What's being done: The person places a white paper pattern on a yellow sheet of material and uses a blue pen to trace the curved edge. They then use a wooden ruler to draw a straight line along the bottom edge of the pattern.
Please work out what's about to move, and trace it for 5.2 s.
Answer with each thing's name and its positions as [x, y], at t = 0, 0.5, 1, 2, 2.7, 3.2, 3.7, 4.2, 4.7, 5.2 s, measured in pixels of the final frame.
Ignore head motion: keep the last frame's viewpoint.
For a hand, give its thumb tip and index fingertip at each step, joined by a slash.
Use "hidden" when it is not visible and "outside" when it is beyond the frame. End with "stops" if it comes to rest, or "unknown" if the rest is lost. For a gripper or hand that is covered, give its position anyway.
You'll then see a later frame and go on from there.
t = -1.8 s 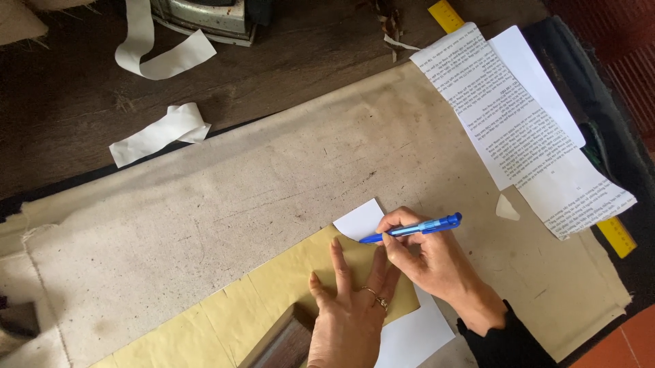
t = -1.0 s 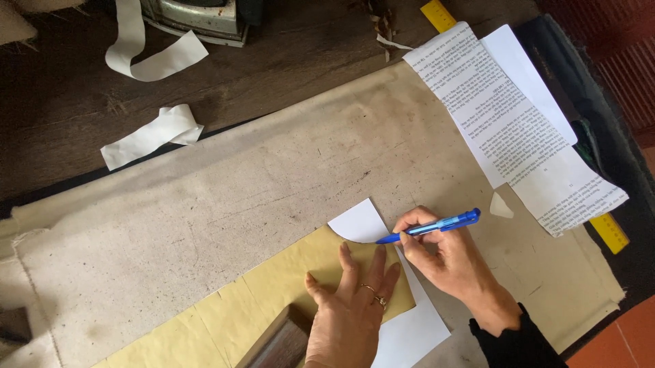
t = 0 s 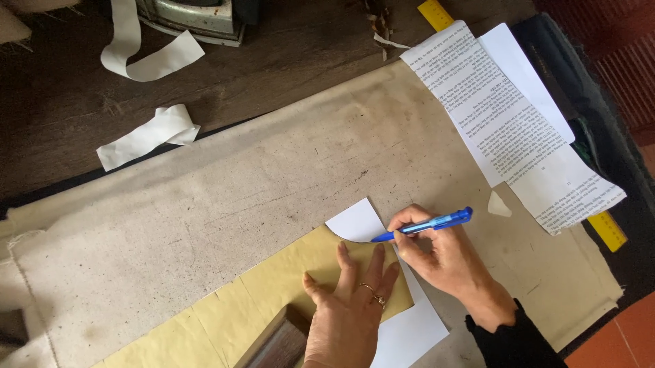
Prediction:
blue pen: [423, 226] [434, 223] [439, 223] [464, 281] [457, 279] [457, 278] [454, 280] [456, 273] [453, 262] [452, 262]
right hand: [395, 235]/[392, 237] [407, 235]/[403, 234] [411, 234]/[407, 234] [438, 273]/[429, 252] [437, 270]/[425, 251] [436, 270]/[423, 252] [431, 271]/[421, 253] [434, 267]/[421, 250] [422, 256]/[417, 244] [422, 256]/[416, 245]

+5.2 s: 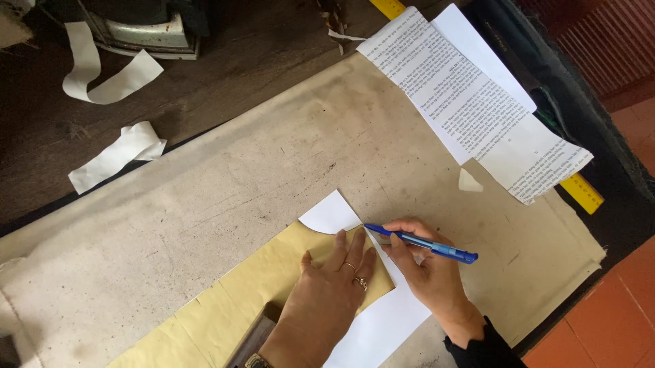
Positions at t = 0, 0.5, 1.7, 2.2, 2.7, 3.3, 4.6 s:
blue pen: [421, 242] [421, 243] [432, 257] [445, 273] [447, 276] [456, 291] [423, 343]
left hand: [347, 296]/[369, 253] [349, 295]/[372, 255] [347, 298]/[377, 265] [345, 298]/[378, 263] [348, 300]/[382, 273] [344, 301]/[390, 279] [340, 296]/[391, 279]
right hand: [392, 240]/[386, 229] [391, 240]/[387, 230] [401, 254]/[396, 246] [413, 271]/[405, 266] [416, 274]/[409, 266] [426, 288]/[419, 282] [388, 339]/[386, 328]

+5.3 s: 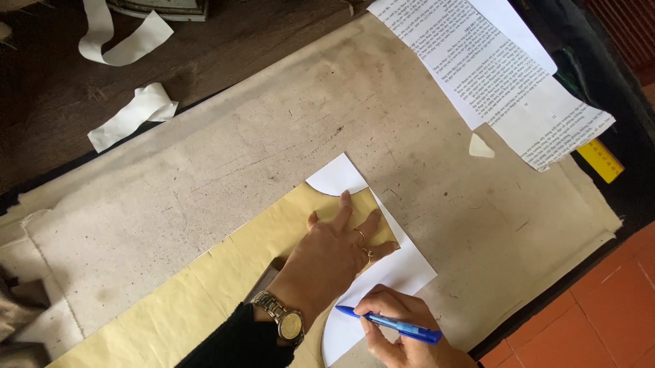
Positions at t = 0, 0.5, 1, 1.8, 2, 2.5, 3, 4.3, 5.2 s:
blue pen: [389, 322] [380, 322] [404, 294] [397, 302] [397, 301] [434, 273] [463, 259] [315, 223] [212, 235]
dark brown wooden block: [263, 283] [263, 283] [263, 283] [263, 283] [263, 283] [263, 283] [263, 283] [217, 351] [228, 325]
left hand: [345, 267]/[396, 247] [345, 264]/[394, 246] [341, 268]/[395, 246] [336, 270]/[395, 245] [340, 267]/[396, 246] [350, 264]/[393, 242] [348, 261]/[393, 245] [232, 329]/[213, 308] [249, 315]/[213, 293]
right hand: [363, 320]/[360, 315] [356, 319]/[355, 316] [377, 295]/[374, 291] [373, 303]/[370, 298] [373, 301]/[370, 295] [406, 273]/[403, 266] [431, 256]/[428, 250] [279, 239]/[279, 231] [188, 261]/[190, 257]

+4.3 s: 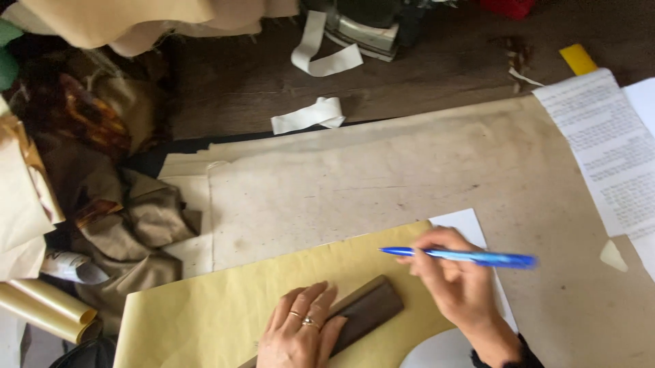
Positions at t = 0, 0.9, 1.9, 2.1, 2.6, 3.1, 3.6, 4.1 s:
blue pen: [457, 256] [351, 228] [354, 227] [355, 226] [350, 229] stops
dark brown wooden block: [338, 325] [326, 294] stops
left hand: [347, 313]/[338, 289] [355, 308]/[325, 276] [354, 305]/[323, 266] [351, 300]/[324, 268] [300, 266]/[289, 249] [299, 267]/[287, 251] [300, 276]/[278, 259] [298, 264]/[284, 258]
right hand: [418, 255]/[416, 249] [325, 241]/[323, 238] [327, 236]/[326, 235] [328, 233]/[327, 234] [324, 237]/[323, 239] stops

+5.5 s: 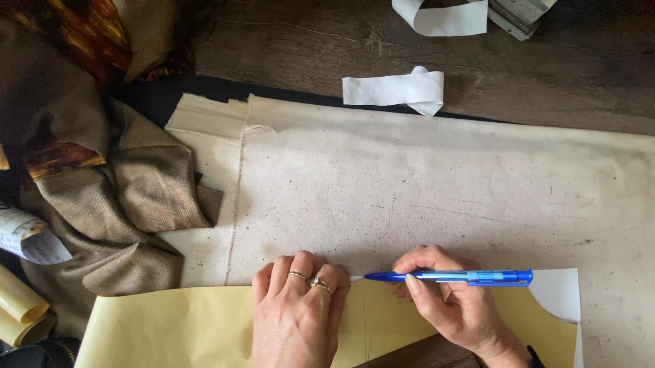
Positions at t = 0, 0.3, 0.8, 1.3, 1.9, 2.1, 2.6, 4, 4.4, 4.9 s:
blue pen: [448, 277] [449, 276] [471, 279] [486, 281] [481, 278] [480, 278] [479, 276] [481, 270] [479, 266] [493, 273]
dark brown wooden block: [414, 357] [414, 357] [414, 357] [414, 357] [414, 357] [414, 357] [414, 357] [414, 357] [414, 357] outside
left hand: [345, 277]/[340, 283] [343, 276]/[339, 282] [345, 281]/[343, 280] [350, 281]/[350, 278] [347, 284]/[363, 273] [348, 285]/[362, 275] [347, 287]/[359, 277] [343, 283]/[347, 278] [305, 299]/[327, 288] outside
right hand: [409, 277]/[400, 276] [409, 277]/[400, 275] [427, 276]/[418, 275] [444, 277]/[432, 276] [441, 276]/[429, 274] [440, 277]/[428, 275] [439, 275]/[429, 276] [443, 269]/[430, 267] [444, 276]/[430, 272] [460, 282]/[440, 270]

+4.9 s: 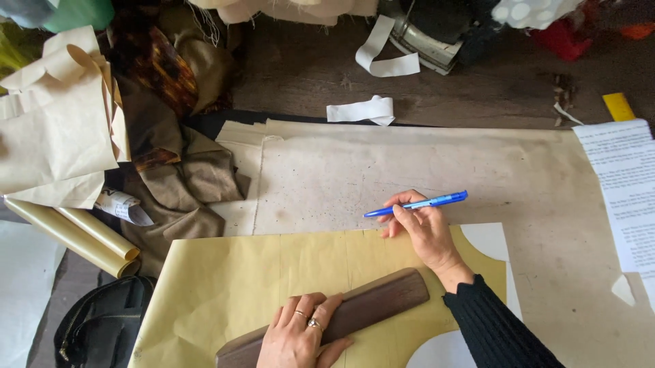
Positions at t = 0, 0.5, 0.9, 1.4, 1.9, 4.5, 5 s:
blue pen: [416, 204] [474, 295] [449, 308] [463, 295] [385, 326] outside hidden
dark brown wooden block: [325, 321] [332, 321] [330, 316] [328, 314] [347, 319] [552, 213] [552, 213]
yellow ruler: [618, 106] [618, 106] [618, 106] [618, 106] [618, 106] outside hidden
left hand: [352, 338]/[338, 296] [348, 338]/[336, 290] [348, 335]/[334, 290] [347, 334]/[334, 288] [335, 307]/[343, 290] [329, 299]/[349, 277] [335, 301]/[351, 285]
right hand: [394, 210]/[387, 210] [459, 280]/[442, 267] [443, 300]/[432, 287] [450, 281]/[436, 273] [360, 361]/[358, 305] outside unknown

